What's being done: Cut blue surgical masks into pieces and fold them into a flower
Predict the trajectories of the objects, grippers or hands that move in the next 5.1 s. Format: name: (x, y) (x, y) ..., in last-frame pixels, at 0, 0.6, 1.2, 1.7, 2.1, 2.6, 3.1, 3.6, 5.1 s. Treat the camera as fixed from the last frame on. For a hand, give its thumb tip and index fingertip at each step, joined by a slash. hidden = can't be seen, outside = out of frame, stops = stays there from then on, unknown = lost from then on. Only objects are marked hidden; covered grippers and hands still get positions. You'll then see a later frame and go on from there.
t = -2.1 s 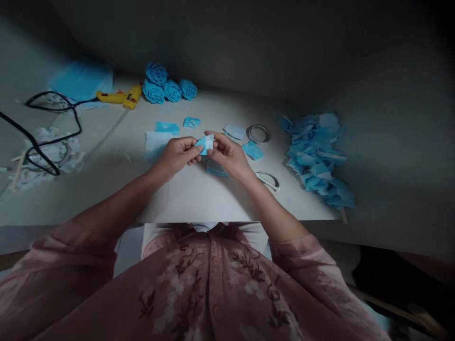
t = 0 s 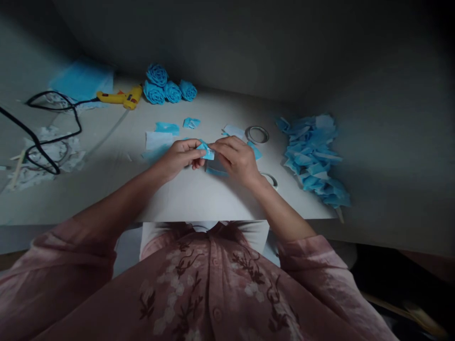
left hand: (210, 155)/(202, 157) (209, 151)/(200, 151) (209, 148)/(205, 150) (212, 155)/(205, 154) (206, 152)/(201, 152) (206, 151)/(200, 153) (206, 151)/(200, 153) (207, 151)/(201, 152) (203, 146)/(198, 150)
right hand: (217, 150)/(206, 149) (217, 149)/(206, 143) (211, 149)/(211, 134) (210, 150)/(211, 136) (223, 153)/(220, 139) (315, 155)/(323, 142) (272, 147)/(268, 137) (254, 138)/(251, 134) (274, 141)/(266, 132)

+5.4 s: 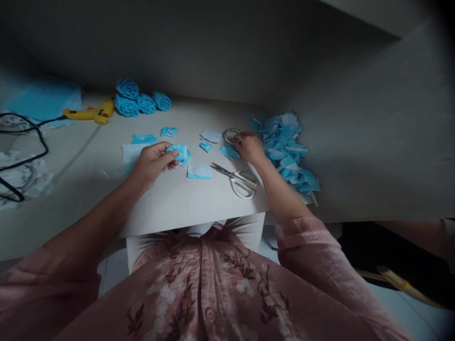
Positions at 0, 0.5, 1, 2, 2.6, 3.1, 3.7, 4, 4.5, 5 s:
folded blue mask piece: (179, 153) (182, 157) (190, 164) hidden (135, 168) (198, 171) (200, 178) (192, 176) (188, 173) (180, 153)
thin roll of white tape: (232, 135) (232, 136) (214, 151) (235, 136) (233, 135) (218, 158) (201, 158) (196, 167) (194, 164) (181, 141)
left hand: (179, 152)/(176, 156) (186, 159)/(180, 160) (189, 165)/(185, 165) unknown
right hand: (235, 142)/(233, 140) (234, 141)/(231, 139) (208, 149)/(200, 145) (275, 171)/(274, 161) (234, 143)/(231, 143) (234, 163)/(230, 162) (224, 157)/(219, 160) (226, 158)/(227, 162) (233, 153)/(227, 160) (237, 186)/(233, 175)

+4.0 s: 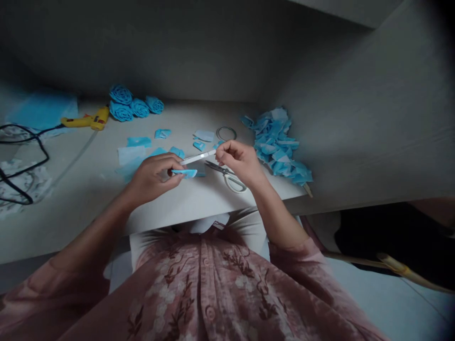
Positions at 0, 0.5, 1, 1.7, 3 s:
folded blue mask piece: (185, 172) (181, 170) (173, 152) (177, 161) (176, 164)
thin roll of white tape: (186, 163) (184, 161) (173, 141) (169, 156) (172, 158)
white-handled scissors: (229, 174) (229, 174) (229, 174) (221, 159) (230, 166)
left hand: (184, 173)/(185, 176) (180, 171)/(176, 173) (171, 152)/(167, 154) (177, 163)/(175, 165) (176, 166)/(173, 169)
right hand: (216, 153)/(217, 158) (221, 148)/(217, 156) (232, 182)/(228, 171) (211, 171)/(214, 151) (229, 174)/(227, 161)

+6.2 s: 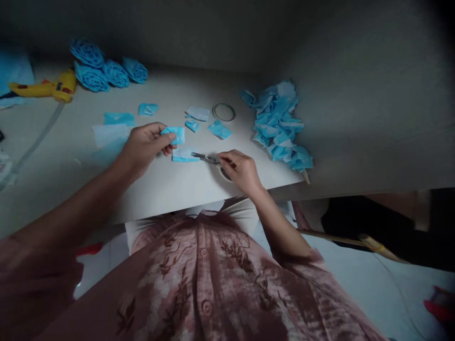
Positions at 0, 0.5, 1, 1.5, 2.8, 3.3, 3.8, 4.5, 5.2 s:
folded blue mask piece: (174, 135) (177, 134) (185, 143) (187, 146) (191, 146) (189, 137) (196, 139) (195, 144) (208, 139)
left hand: (178, 136)/(171, 140) (178, 136)/(175, 138) (189, 144)/(181, 147) (190, 148)/(183, 150) (191, 149)/(188, 151) (190, 144)/(183, 147) (187, 140)/(186, 142) (181, 142)/(184, 146) (179, 130)/(178, 134)
right hand: (221, 159)/(215, 156) (211, 157)/(207, 158) (218, 144)/(213, 144) (198, 142)/(191, 144) (189, 146)/(186, 129) (193, 141)/(190, 125) (196, 140)/(195, 124) (195, 143)/(191, 132) (205, 139)/(199, 129)

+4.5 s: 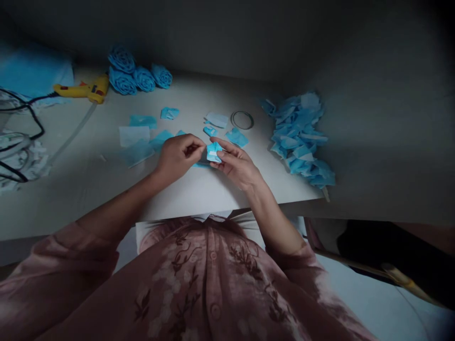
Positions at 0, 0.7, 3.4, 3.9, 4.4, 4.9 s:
folded blue mask piece: (214, 152) (229, 148) (251, 165) (247, 165) (222, 160) (212, 143)
left hand: (200, 149)/(202, 152) (200, 137)/(199, 141) unknown
right hand: (215, 151)/(210, 139) (226, 148)/(219, 138) (253, 167)/(248, 158) (250, 167)/(246, 158) (225, 163)/(222, 143) (240, 149)/(236, 135)

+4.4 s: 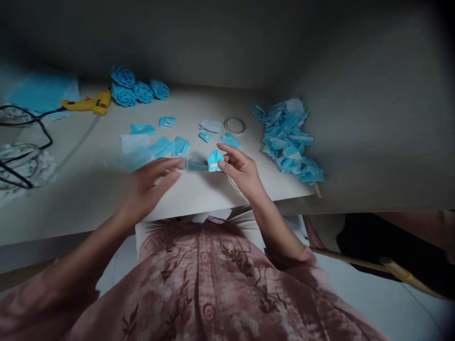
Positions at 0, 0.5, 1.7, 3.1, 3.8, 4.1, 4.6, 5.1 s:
folded blue mask piece: (215, 161) (206, 146) (208, 160) (206, 157) (208, 160) (209, 160) (213, 168) (210, 157)
left hand: (188, 171)/(189, 165) (205, 150)/(199, 156) (208, 162)/(201, 168) (207, 158)/(205, 162) (210, 165)/(201, 168) (210, 164)/(199, 169) (211, 170)/(201, 174) (208, 160)/(200, 166)
right hand: (217, 163)/(215, 146) (231, 150)/(228, 139) (220, 159)/(216, 159) (222, 155)/(217, 142) (216, 154)/(211, 145) (210, 158)/(211, 143) (208, 158)/(208, 146) (214, 155)/(212, 141)

